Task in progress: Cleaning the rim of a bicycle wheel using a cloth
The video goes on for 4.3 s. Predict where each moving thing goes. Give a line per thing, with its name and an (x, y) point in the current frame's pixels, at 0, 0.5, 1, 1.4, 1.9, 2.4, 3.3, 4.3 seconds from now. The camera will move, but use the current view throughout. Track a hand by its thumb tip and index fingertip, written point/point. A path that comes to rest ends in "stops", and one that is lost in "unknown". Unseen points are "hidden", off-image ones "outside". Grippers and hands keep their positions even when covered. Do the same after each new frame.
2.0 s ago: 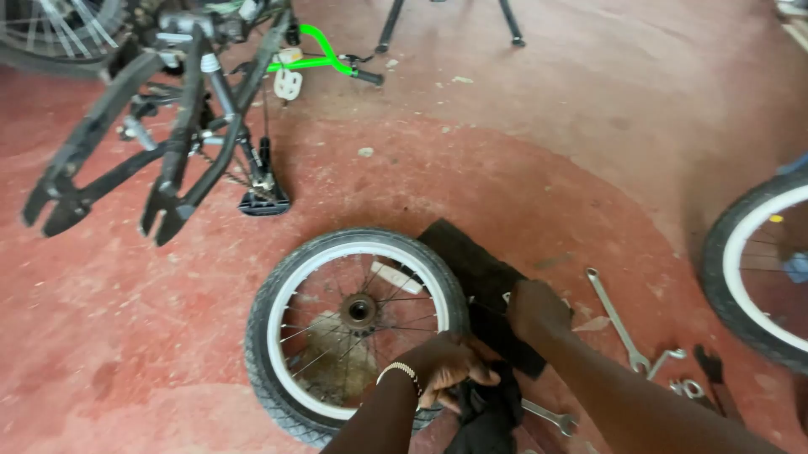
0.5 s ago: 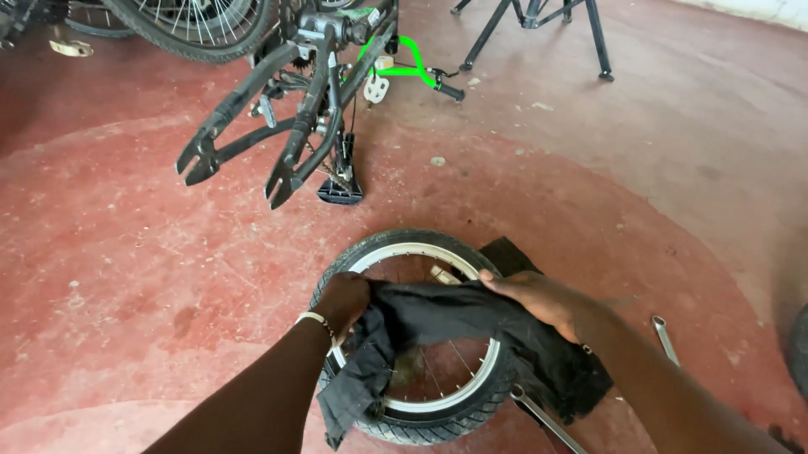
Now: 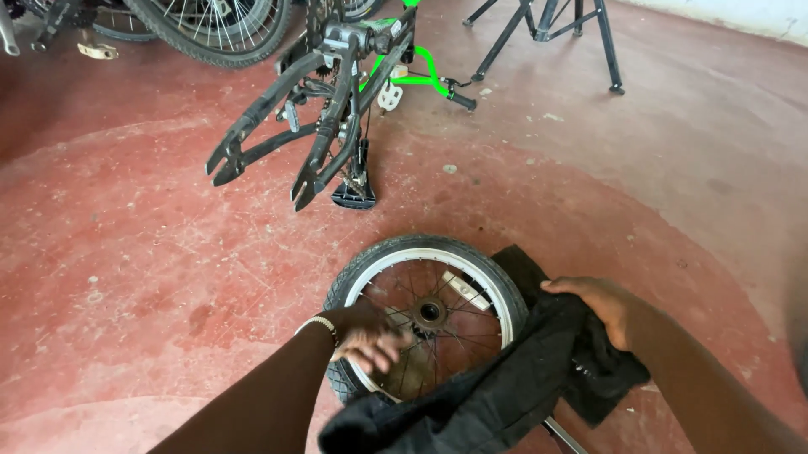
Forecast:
small bicycle wheel with white rim: (427, 330) (427, 330) (424, 334) (447, 298) (499, 242) (515, 254) (505, 243) (510, 244)
long black cleaning cloth: (492, 391) (465, 391) (468, 407) (491, 384) (477, 367) (460, 384) (465, 360) (451, 365)
left hand: (410, 337)/(402, 347) (370, 299)/(337, 290) (349, 293)/(343, 318) (411, 231)/(397, 240) (467, 197)/(437, 176) (485, 196)/(460, 170) (479, 190)/(463, 163) (490, 189)/(474, 156)
right hand: (549, 285)/(546, 289) (447, 315)/(448, 318) (438, 349)/(437, 321) (472, 321)/(483, 307) (494, 278)/(486, 279) (499, 283)/(494, 284) (539, 276)/(534, 290) (510, 291)/(502, 274)

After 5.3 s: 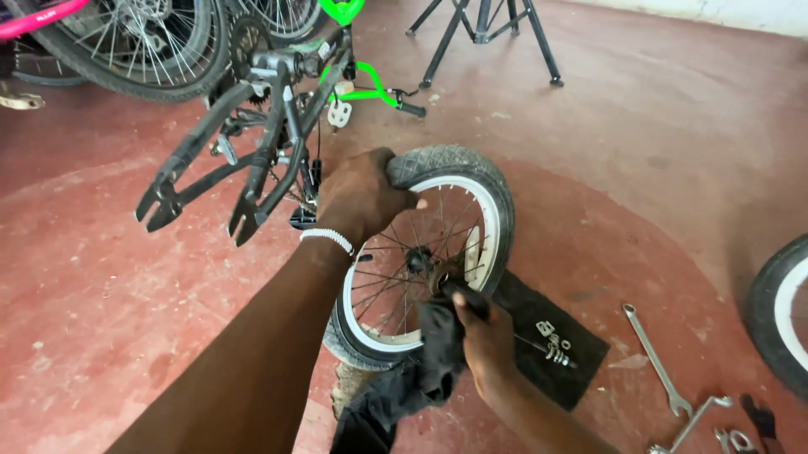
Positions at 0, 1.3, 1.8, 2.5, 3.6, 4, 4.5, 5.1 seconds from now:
small bicycle wheel with white rim: (420, 259) (391, 256) (387, 253) (388, 250) (402, 234) (388, 250) stops
long black cleaning cloth: (414, 375) (421, 348) (429, 347) (409, 369) (404, 362) (413, 376) (405, 371) (404, 371)
left hand: (413, 202)/(392, 180) (412, 204)/(383, 171) (408, 187)/(380, 163) (405, 188)/(386, 163) (409, 163)/(401, 141) (394, 191)/(377, 172) (401, 184)/(371, 155) (398, 179)/(384, 156)
right hand: (457, 303)/(454, 301) (461, 238)/(454, 250) (516, 256)/(512, 266) (418, 293)/(413, 280) (430, 288)/(419, 267) (441, 317)/(447, 333) (413, 293)/(424, 281) (409, 274)/(412, 269)

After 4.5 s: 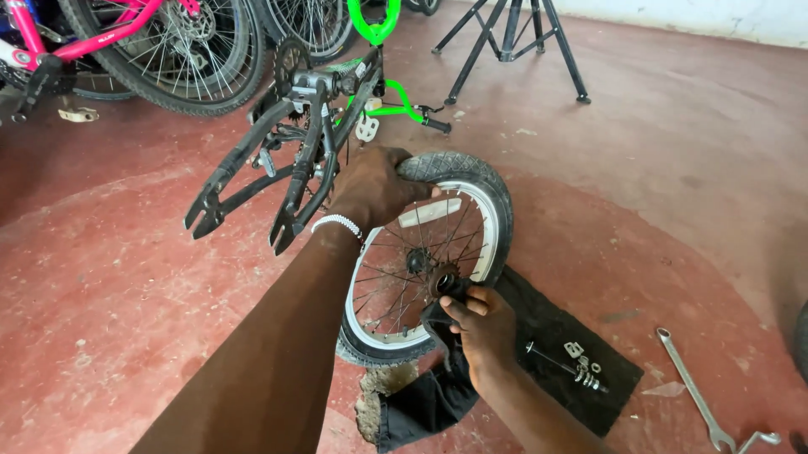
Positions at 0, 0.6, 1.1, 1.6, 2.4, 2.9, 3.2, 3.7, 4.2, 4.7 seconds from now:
long black cleaning cloth: (438, 385) (436, 384) (440, 384) (428, 366) (439, 385) (429, 388) (446, 381) (447, 380) (449, 384) (435, 371)
left hand: (439, 198)/(408, 170) (436, 194)/(421, 171) (432, 201)/(408, 187) (407, 198)/(391, 181) (419, 196)/(398, 188) (427, 196)/(403, 188) (416, 195)/(400, 173) (425, 197)/(408, 174) (441, 196)/(426, 174) (437, 198)/(421, 172)
right hand: (446, 306)/(457, 294) (442, 286)/(444, 282) (463, 304)/(441, 276) (413, 331)/(445, 292) (456, 288)/(445, 290) (438, 314)/(444, 285) (467, 300)/(476, 304) (445, 282)/(465, 270) (456, 291)/(467, 267) (448, 283)/(450, 302)

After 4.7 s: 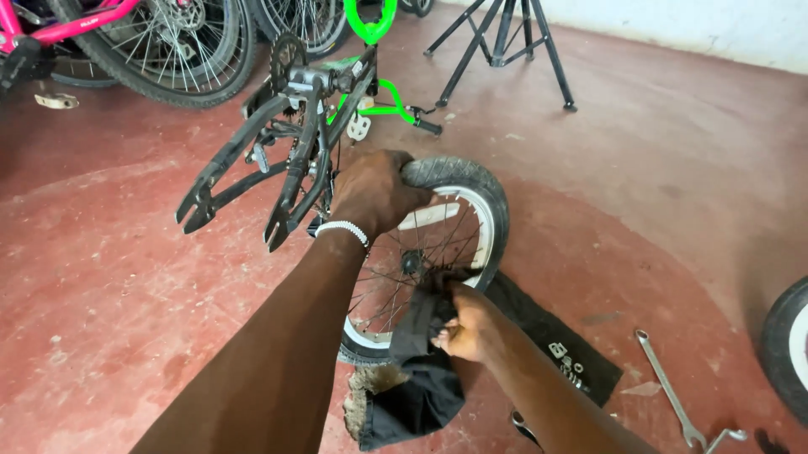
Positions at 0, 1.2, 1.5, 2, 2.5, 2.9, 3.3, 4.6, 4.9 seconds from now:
small bicycle wheel with white rim: (415, 262) (423, 263) (430, 264) (435, 266) (439, 267) (451, 269) (450, 269) (425, 272) (431, 272)
long black cleaning cloth: (423, 372) (430, 356) (432, 354) (432, 357) (434, 360) (436, 362) (439, 360) (446, 367) (449, 366)
left hand: (431, 199)/(414, 173) (442, 205)/(428, 178) (445, 210)/(435, 181) (450, 217)/(449, 191) (448, 222)/(450, 191) (473, 224)/(472, 197) (464, 222)/(459, 194) (444, 223)/(439, 195) (452, 216)/(447, 187)
right hand: (437, 284)/(439, 303) (447, 258)/(462, 256) (442, 273)/(447, 280) (449, 279)/(446, 282) (452, 275)/(462, 296) (449, 279)/(458, 294) (476, 277)/(475, 272) (436, 306)/(430, 280) (449, 300)/(431, 269)

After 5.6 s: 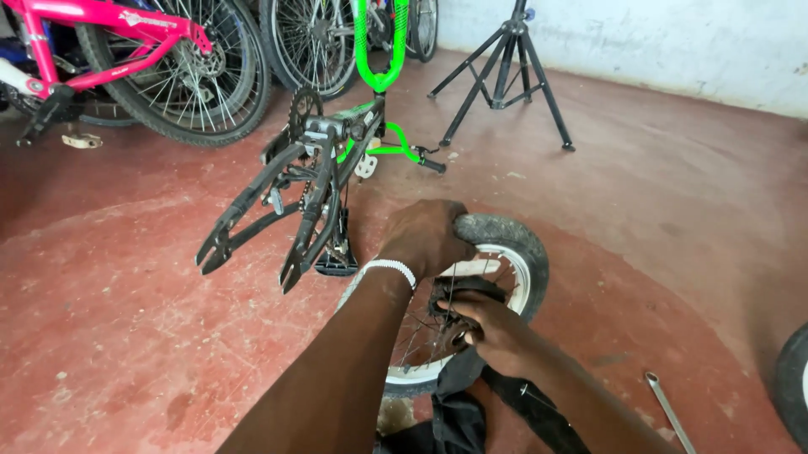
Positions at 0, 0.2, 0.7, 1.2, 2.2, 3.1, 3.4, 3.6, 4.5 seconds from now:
small bicycle wheel with white rim: (443, 304) (442, 301) (446, 302) (440, 302) (430, 291) (429, 293) (427, 292) (432, 293) (420, 291)
long black cleaning cloth: (457, 395) (455, 393) (457, 401) (459, 389) (499, 381) (501, 382) (474, 402) (470, 382) (428, 423)
left hand: (464, 253)/(458, 232) (470, 250)/(465, 224) (475, 251)/(472, 229) (473, 253)/(468, 234) (411, 275)/(402, 241) (446, 270)/(446, 232) (467, 248)/(442, 217) (470, 254)/(454, 228) (452, 242)/(433, 222)
right hand: (478, 335)/(438, 304) (458, 329)/(437, 301) (474, 339)/(469, 313) (497, 325)/(471, 302) (487, 300)/(480, 287) (529, 293)/(527, 305) (457, 318)/(448, 286) (445, 286)/(445, 271) (457, 376)/(474, 381)

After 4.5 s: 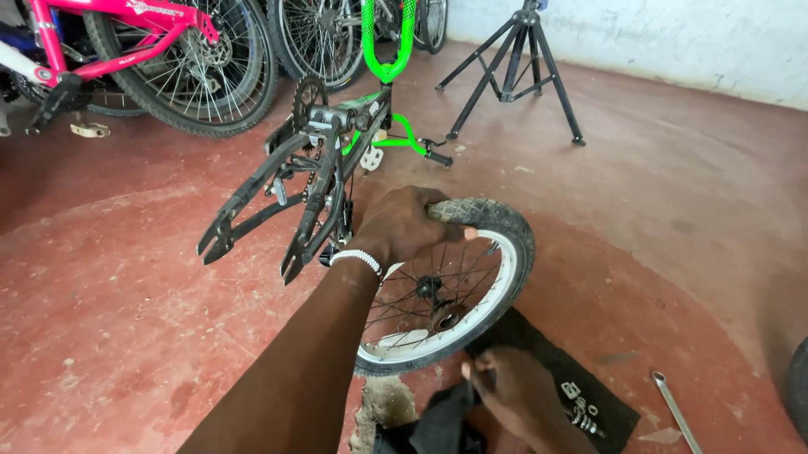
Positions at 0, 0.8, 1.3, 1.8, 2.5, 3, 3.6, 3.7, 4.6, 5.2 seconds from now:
small bicycle wheel with white rim: (432, 286) (450, 289) (449, 289) (448, 286) (451, 285) (450, 287) (446, 288) (450, 289) (451, 289) (444, 285)
long black cleaning cloth: (442, 420) (448, 393) stops
left hand: (466, 238)/(446, 217) (500, 247)/(490, 219) (496, 244)/(485, 219) (500, 237)/(471, 224) (510, 243)/(480, 225) (507, 238)/(485, 211) (472, 246)/(470, 218) (477, 248)/(477, 219) (492, 249)/(487, 220) (483, 237)/(468, 213)
right hand: (467, 374)/(483, 379) (481, 280)/(479, 273) (452, 304)/(450, 285) (442, 312)/(448, 288) (442, 292)/(433, 300) (480, 301)/(465, 307) (461, 289)/(471, 268) (458, 286)/(466, 271) (482, 273)/(488, 276) (421, 356)/(429, 328)

